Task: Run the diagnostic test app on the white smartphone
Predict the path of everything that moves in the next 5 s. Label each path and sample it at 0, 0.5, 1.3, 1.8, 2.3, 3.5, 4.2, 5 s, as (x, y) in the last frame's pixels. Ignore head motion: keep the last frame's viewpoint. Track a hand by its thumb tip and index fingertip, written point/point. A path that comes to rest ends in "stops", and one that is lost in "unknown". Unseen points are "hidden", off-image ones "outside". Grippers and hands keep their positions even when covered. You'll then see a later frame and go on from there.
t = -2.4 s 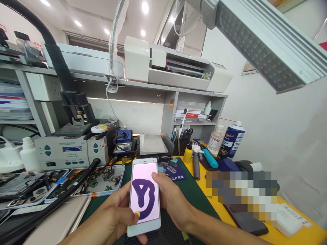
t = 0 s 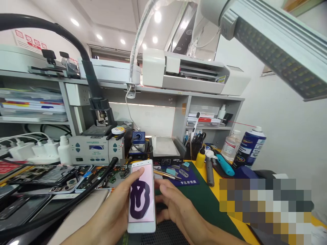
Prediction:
white smartphone: (142, 195) (140, 198) (146, 197) (151, 188) (152, 186) (148, 193) (156, 183) (151, 183)
left hand: (148, 170)/(153, 178) (150, 171)/(155, 181) (165, 192)/(157, 177) (164, 204)/(152, 179) (161, 188)/(155, 177) (142, 171)/(152, 181) (150, 192)/(160, 178) (144, 179)/(160, 184)
right hand: (161, 184)/(148, 185) (156, 189)/(138, 226) (159, 185)/(138, 218) (163, 177)/(142, 195) (163, 175)/(144, 194) (160, 178)/(144, 212) (160, 174)/(144, 192) (162, 176)/(151, 173)

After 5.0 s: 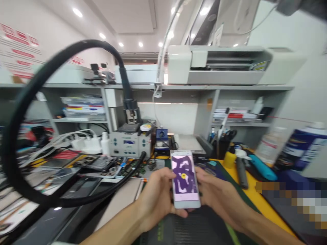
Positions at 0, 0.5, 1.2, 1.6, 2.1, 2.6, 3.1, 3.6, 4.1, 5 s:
white smartphone: (184, 178) (188, 184) (188, 185) (187, 186) (187, 186) (188, 188) stops
left hand: (177, 174)/(193, 180) (178, 167)/(195, 176) (175, 166)/(195, 174) (173, 167)/(195, 175) (173, 167)/(195, 175) (181, 172)/(190, 174) (180, 172)/(190, 174) (182, 173)/(190, 174) (181, 171)/(189, 174) (182, 174)/(189, 173)
right hand: (196, 173)/(182, 169) (199, 197)/(183, 174) (193, 188)/(182, 173) (193, 183)/(181, 172) (192, 181)/(181, 172) (195, 181)/(182, 175) (198, 210)/(181, 175) (197, 209)/(181, 176) (195, 203)/(183, 179) (197, 195)/(181, 177)

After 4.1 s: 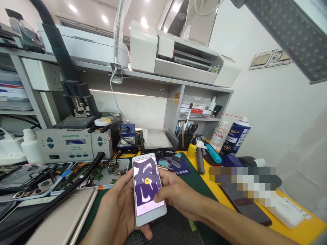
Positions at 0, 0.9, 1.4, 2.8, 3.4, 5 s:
right hand: (153, 203)/(144, 178) (157, 194)/(142, 176) (158, 198)/(142, 176) (155, 180)/(142, 175) (154, 175)/(143, 174) (152, 174)/(146, 178)

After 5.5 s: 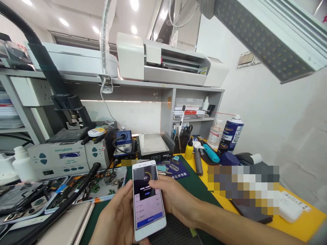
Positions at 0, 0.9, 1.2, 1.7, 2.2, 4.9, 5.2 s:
left hand: (142, 185)/(154, 178) (139, 180)/(154, 176) (130, 177)/(156, 176) (124, 177)/(154, 178) (127, 193)/(155, 188) (143, 192)/(156, 191) (140, 190)/(156, 189)
right hand: (147, 183)/(141, 186) (151, 175)/(136, 187) (152, 174)/(137, 184) (150, 174)/(139, 175) (150, 174)/(140, 181) (157, 192)/(149, 189) (154, 212)/(144, 189)

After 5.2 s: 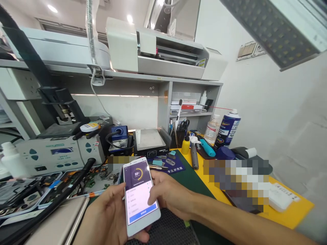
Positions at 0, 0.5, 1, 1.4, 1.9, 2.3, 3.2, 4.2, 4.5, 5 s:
right hand: (147, 205)/(138, 184) (146, 219)/(134, 182) (146, 220)/(134, 182) (142, 207)/(134, 184) (145, 202)/(134, 183) (144, 187)/(136, 183) (146, 180)/(135, 180) (146, 192)/(136, 182) (145, 189)/(138, 183) (145, 187)/(136, 183)

